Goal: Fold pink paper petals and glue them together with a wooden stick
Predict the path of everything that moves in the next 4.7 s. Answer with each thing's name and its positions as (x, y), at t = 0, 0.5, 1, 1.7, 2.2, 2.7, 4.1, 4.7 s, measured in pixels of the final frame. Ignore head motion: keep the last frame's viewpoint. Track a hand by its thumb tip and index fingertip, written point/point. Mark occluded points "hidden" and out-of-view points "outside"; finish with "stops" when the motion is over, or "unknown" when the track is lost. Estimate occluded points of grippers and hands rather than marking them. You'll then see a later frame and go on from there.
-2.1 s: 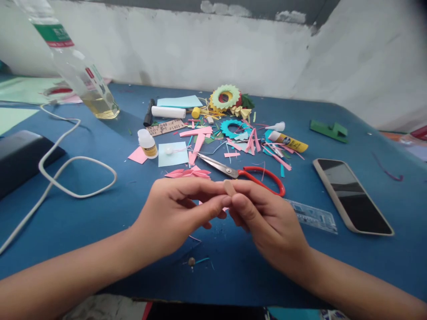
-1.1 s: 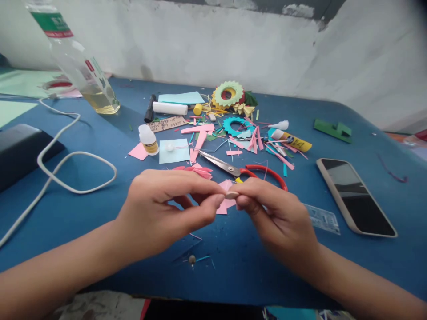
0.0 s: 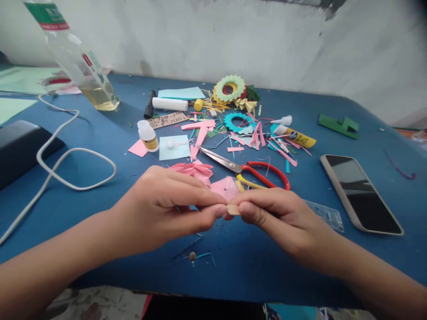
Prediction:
wooden craft stick: (234, 210) (234, 218) (236, 220) (245, 203) (233, 204) (229, 204) (239, 211) (237, 214)
left hand: (222, 212)/(233, 218) (220, 212)/(231, 231) (223, 220)/(237, 229) (224, 204)/(233, 211) (221, 207)/(222, 216) (217, 201)/(214, 211) (222, 210)/(229, 216) (212, 207)/(227, 220)
right hand: (236, 207)/(221, 227) (235, 213)/(223, 236) (236, 215)/(226, 239) (246, 203)/(237, 215) (243, 202)/(232, 209) (240, 203)/(230, 210) (241, 208)/(229, 222) (239, 209)/(232, 224)

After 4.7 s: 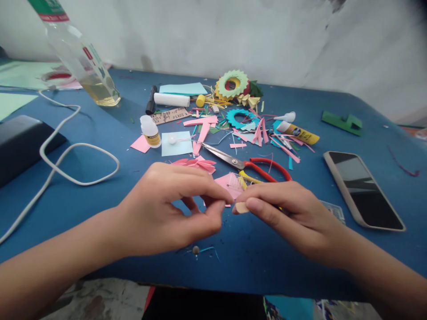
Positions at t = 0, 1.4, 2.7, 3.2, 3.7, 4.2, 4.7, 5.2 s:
wooden craft stick: (242, 208) (243, 205) (255, 217) (246, 214) (236, 210) (238, 211) (243, 213) (237, 215)
left hand: (217, 201)/(233, 213) (231, 197)/(240, 200) (248, 214)/(261, 228) (234, 216)/(245, 222) (221, 215)/(217, 224) (218, 224)/(228, 238) (229, 205)/(234, 211) (218, 211)/(219, 221)
right hand: (244, 204)/(237, 218) (248, 201)/(237, 219) (256, 214)/(246, 233) (249, 210)/(242, 220) (242, 206)/(236, 220) (244, 207)/(236, 222) (248, 210)/(240, 223) (242, 211)/(235, 221)

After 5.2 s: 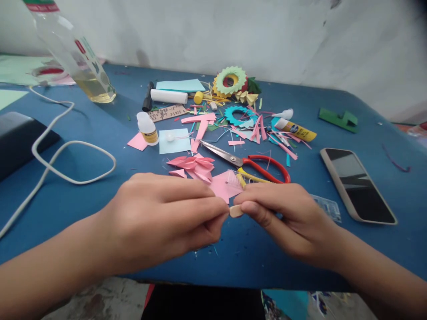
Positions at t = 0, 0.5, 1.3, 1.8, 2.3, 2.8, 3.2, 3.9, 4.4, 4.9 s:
wooden craft stick: (236, 212) (237, 213) (244, 212) (241, 206) (236, 186) (240, 185) (229, 186) (224, 186) (175, 260) (173, 282)
smartphone in a beige case: (357, 185) (357, 185) (357, 185) (357, 185) (356, 180) (378, 169) (385, 176) (373, 174) (299, 198) (275, 215)
left hand: (217, 207)/(218, 218) (221, 224)/(223, 224) (231, 208)/(238, 213) (228, 207)/(237, 208) (220, 180)/(221, 181) (223, 175)/(222, 174) (221, 169)/(221, 169) (215, 166)/(214, 168) (240, 187)/(234, 188) (273, 208)/(270, 212)
right hand: (241, 208)/(234, 218) (241, 209)/(236, 221) (240, 214)/(235, 236) (240, 208)/(232, 220) (330, 175)/(355, 180) (336, 182)/(425, 145) (311, 191)/outside (303, 190)/outside (259, 204)/(300, 153) (258, 276)/(280, 160)

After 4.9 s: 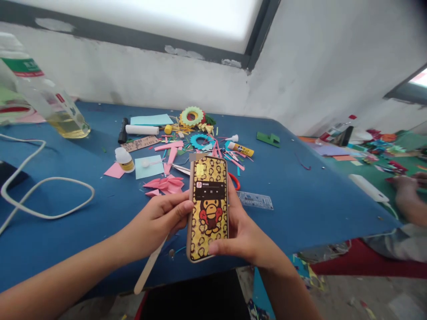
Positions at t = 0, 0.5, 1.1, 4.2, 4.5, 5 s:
wooden craft stick: (153, 259) (151, 257) (157, 249) hidden (179, 172) (191, 178)
smartphone in a beige case: (209, 207) (212, 209) (223, 208) hidden (283, 184) (283, 184)
left hand: (205, 202)/(214, 208) (201, 202)/(212, 206) (197, 201)/(200, 197) (178, 175)/(185, 166) (178, 169)/(182, 159) (185, 181)/(187, 179)
right hand: (207, 248)/(223, 175) (218, 241)/(226, 174) (237, 198)/(229, 173) unknown

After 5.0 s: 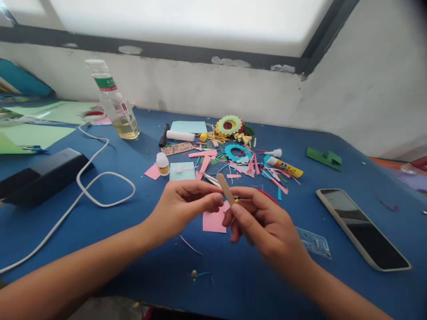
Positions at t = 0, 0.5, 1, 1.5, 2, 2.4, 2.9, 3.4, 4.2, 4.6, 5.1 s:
wooden craft stick: (232, 199) (231, 218) (226, 213) (234, 222) (233, 215) (229, 197) (211, 234) stops
left hand: (223, 199)/(224, 197) (220, 195)/(223, 201) (216, 200)/(225, 211) (216, 195)/(226, 201) (220, 193)/(227, 196) (217, 186)/(220, 192) (226, 201)/(226, 208) (230, 207)/(229, 206) (220, 186)/(223, 191) (200, 180)/(201, 183) (190, 198)/(187, 202)
right hand: (233, 208)/(222, 197) (227, 217)/(219, 190) (225, 221)/(212, 197) (224, 217)/(218, 191) (229, 207)/(220, 189) (226, 203)/(224, 196) (223, 211)/(228, 210) (224, 211)/(229, 216) (236, 198)/(241, 213) (219, 220)/(217, 226) (228, 215)/(225, 216)

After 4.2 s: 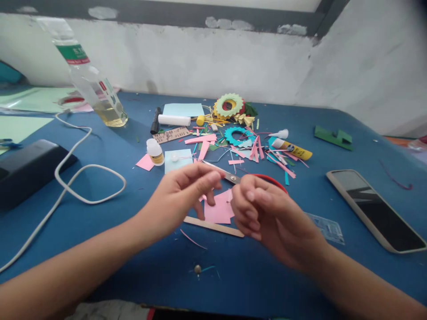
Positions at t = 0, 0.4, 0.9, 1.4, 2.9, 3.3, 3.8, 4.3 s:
wooden craft stick: (214, 227) (214, 227) (214, 227) (201, 225) (231, 177) (230, 181) (229, 186) (233, 200)
small white bottle cap: (175, 158) (173, 159) (172, 159) (171, 160) (219, 181) (220, 181) (218, 185) (210, 196)
clear plastic ruler: (325, 228) (325, 228) (325, 228) (322, 253) (363, 260) stops
left hand: (222, 174)/(225, 179) (197, 168)/(199, 171) (187, 189)/(185, 193) (177, 161)/(176, 155) (217, 186)/(227, 175) (225, 181)/(231, 184) (224, 178)/(226, 197) (221, 175)/(206, 215)
right hand: (244, 188)/(251, 207) (221, 212)/(219, 218) (231, 205)/(227, 206) (207, 238)/(204, 229) (246, 193)/(231, 182) (256, 198)/(235, 184) (251, 202)/(233, 190) (249, 209)/(233, 215)

